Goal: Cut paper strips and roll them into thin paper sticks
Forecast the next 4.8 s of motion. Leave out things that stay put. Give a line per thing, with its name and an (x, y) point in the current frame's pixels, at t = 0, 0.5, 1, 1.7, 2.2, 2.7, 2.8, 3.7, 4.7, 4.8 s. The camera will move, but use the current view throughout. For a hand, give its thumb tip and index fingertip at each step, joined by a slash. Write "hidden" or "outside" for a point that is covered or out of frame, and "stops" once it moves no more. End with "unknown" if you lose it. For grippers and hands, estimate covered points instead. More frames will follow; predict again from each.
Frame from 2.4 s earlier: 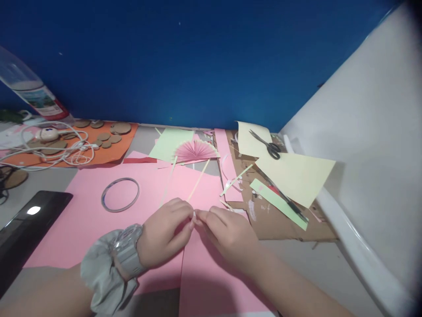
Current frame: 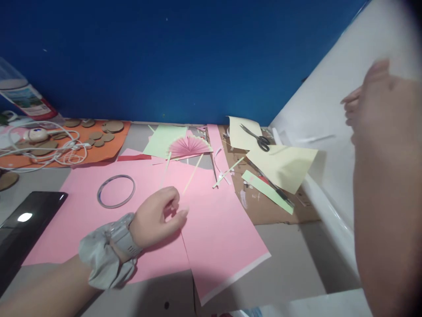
small pink paper sheet with taped edges: (221, 242) (214, 254) (212, 254) (210, 263) (212, 257) (208, 257) (207, 257) (199, 260) stops
thin yellow paper strip: (223, 202) (215, 211) (207, 220) (197, 254) (213, 215) (200, 214) (193, 212) (189, 215) stops
left hand: (186, 209)/(177, 213) (191, 280)/(211, 254) (210, 226)/(199, 239) (183, 262)/(183, 266) (192, 286)/(194, 234) (188, 272)/(190, 236) (188, 271)/(189, 236) (186, 264)/(189, 234) stops
right hand: (369, 69)/(341, 104) (241, 169)/(241, 179) (205, 200)/(201, 197) (203, 238)/(200, 245) (205, 216)/(202, 223) (191, 212)/(193, 222) (183, 210)/(187, 219) (177, 211)/(181, 217) stops

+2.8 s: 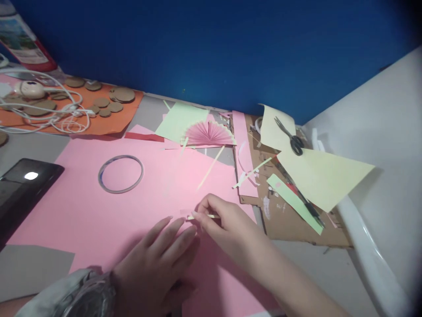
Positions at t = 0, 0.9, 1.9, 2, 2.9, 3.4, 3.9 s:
small pink paper sheet with taped edges: (221, 271) (211, 274) stops
thin yellow paper strip: (212, 217) (203, 216) stops
left hand: (197, 283)/(201, 241) (195, 274)/(202, 239) (193, 276)/(202, 240) (193, 275)/(201, 240) (193, 275)/(198, 241) (184, 258)/(182, 220) (187, 265)/(183, 215)
right hand: (200, 212)/(203, 223) (190, 209)/(194, 217) stops

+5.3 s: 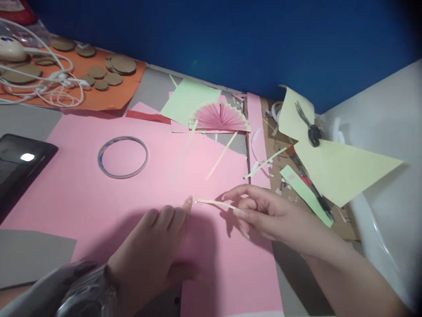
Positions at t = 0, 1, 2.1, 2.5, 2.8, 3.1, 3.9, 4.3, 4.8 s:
small pink paper sheet with taped edges: (228, 264) (224, 249) (225, 249) (225, 254) (225, 252) (226, 253) (225, 249) (227, 253) (235, 264)
thin yellow paper strip: (226, 205) (216, 205) (212, 203) (213, 203) (213, 203) (213, 203) (213, 202) (212, 201) (212, 206)
left hand: (198, 264)/(190, 206) (195, 258)/(192, 212) (190, 256)/(193, 208) (189, 257)/(188, 214) (189, 256)/(192, 209) (189, 256)/(190, 211) (192, 258)/(194, 203) (193, 252)/(188, 204) (200, 239)/(204, 200)
right hand: (234, 207)/(224, 201) (220, 198)/(224, 212) (220, 203)/(230, 210) stops

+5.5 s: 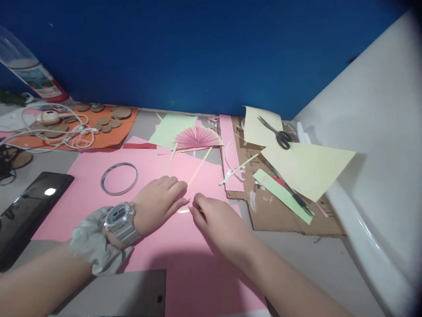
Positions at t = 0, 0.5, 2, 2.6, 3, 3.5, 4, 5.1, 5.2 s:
small pink paper sheet with taped edges: (210, 264) (207, 256) (208, 258) (209, 257) (209, 256) (209, 250) (209, 245) stops
thin yellow paper strip: (187, 210) (186, 208) (198, 210) (209, 203) (203, 207) (200, 207) stops
left hand: (189, 199)/(186, 191) (186, 207)/(185, 193) (185, 210)/(187, 196) (184, 211)/(188, 196) (186, 210)/(188, 195) (185, 207)/(189, 194) stops
right hand: (196, 204)/(202, 216) (195, 205)/(201, 215) (209, 217)/(197, 218) (213, 206)/(204, 203) (203, 207)/(205, 205) (209, 201)/(216, 212) (223, 206)/(223, 212) (225, 207)/(226, 214) (224, 206)/(226, 214)

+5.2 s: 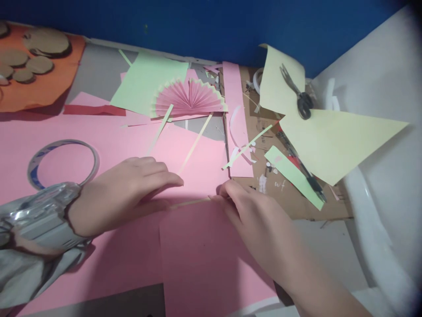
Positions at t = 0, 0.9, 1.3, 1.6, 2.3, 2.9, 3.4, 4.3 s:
small pink paper sheet with taped edges: (212, 260) (212, 262) (216, 269) (213, 271) (195, 279) (199, 274) (198, 267) (194, 255)
thin yellow paper strip: (194, 203) (194, 202) (192, 202) (186, 208) (174, 221) (167, 219) (173, 214) (170, 211)
left hand: (175, 204)/(180, 189) (172, 202)/(178, 187) (175, 207)/(180, 187) (170, 203)/(173, 185) (171, 231)/(154, 230) (168, 226)/(141, 229) (168, 249)/(156, 227) (176, 204)/(181, 195)
right hand: (228, 199)/(231, 210) (221, 197)/(228, 207) (219, 196)/(227, 206) (213, 197)/(222, 208) (200, 217)/(204, 226) (223, 190)/(230, 199) (210, 181)/(213, 192) (205, 177)/(211, 186)

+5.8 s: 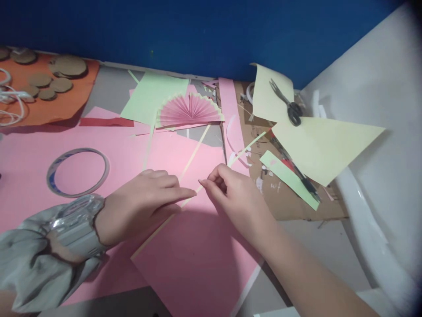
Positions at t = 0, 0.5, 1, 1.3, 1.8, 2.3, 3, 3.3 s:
small pink paper sheet with taped edges: (198, 255) (200, 255) (201, 254) (202, 255) (200, 254) (197, 266) (176, 285) (181, 282)
thin yellow paper strip: (175, 213) (177, 213) (176, 214) (177, 211) (177, 212) (179, 211) (143, 237) (141, 238)
left hand: (183, 203)/(197, 197) (184, 206)/(197, 197) (185, 207)/(197, 196) (185, 207)/(197, 197) (185, 207)/(197, 197) (182, 201)/(197, 192) (184, 209)/(176, 215) (182, 207)/(173, 215)
right hand: (206, 178)/(214, 187) (208, 178)/(214, 187) (230, 170)/(230, 176) (215, 180)/(217, 183) (214, 175)/(214, 181) (211, 184)/(214, 190) (188, 202)/(191, 205) (198, 196)/(202, 207)

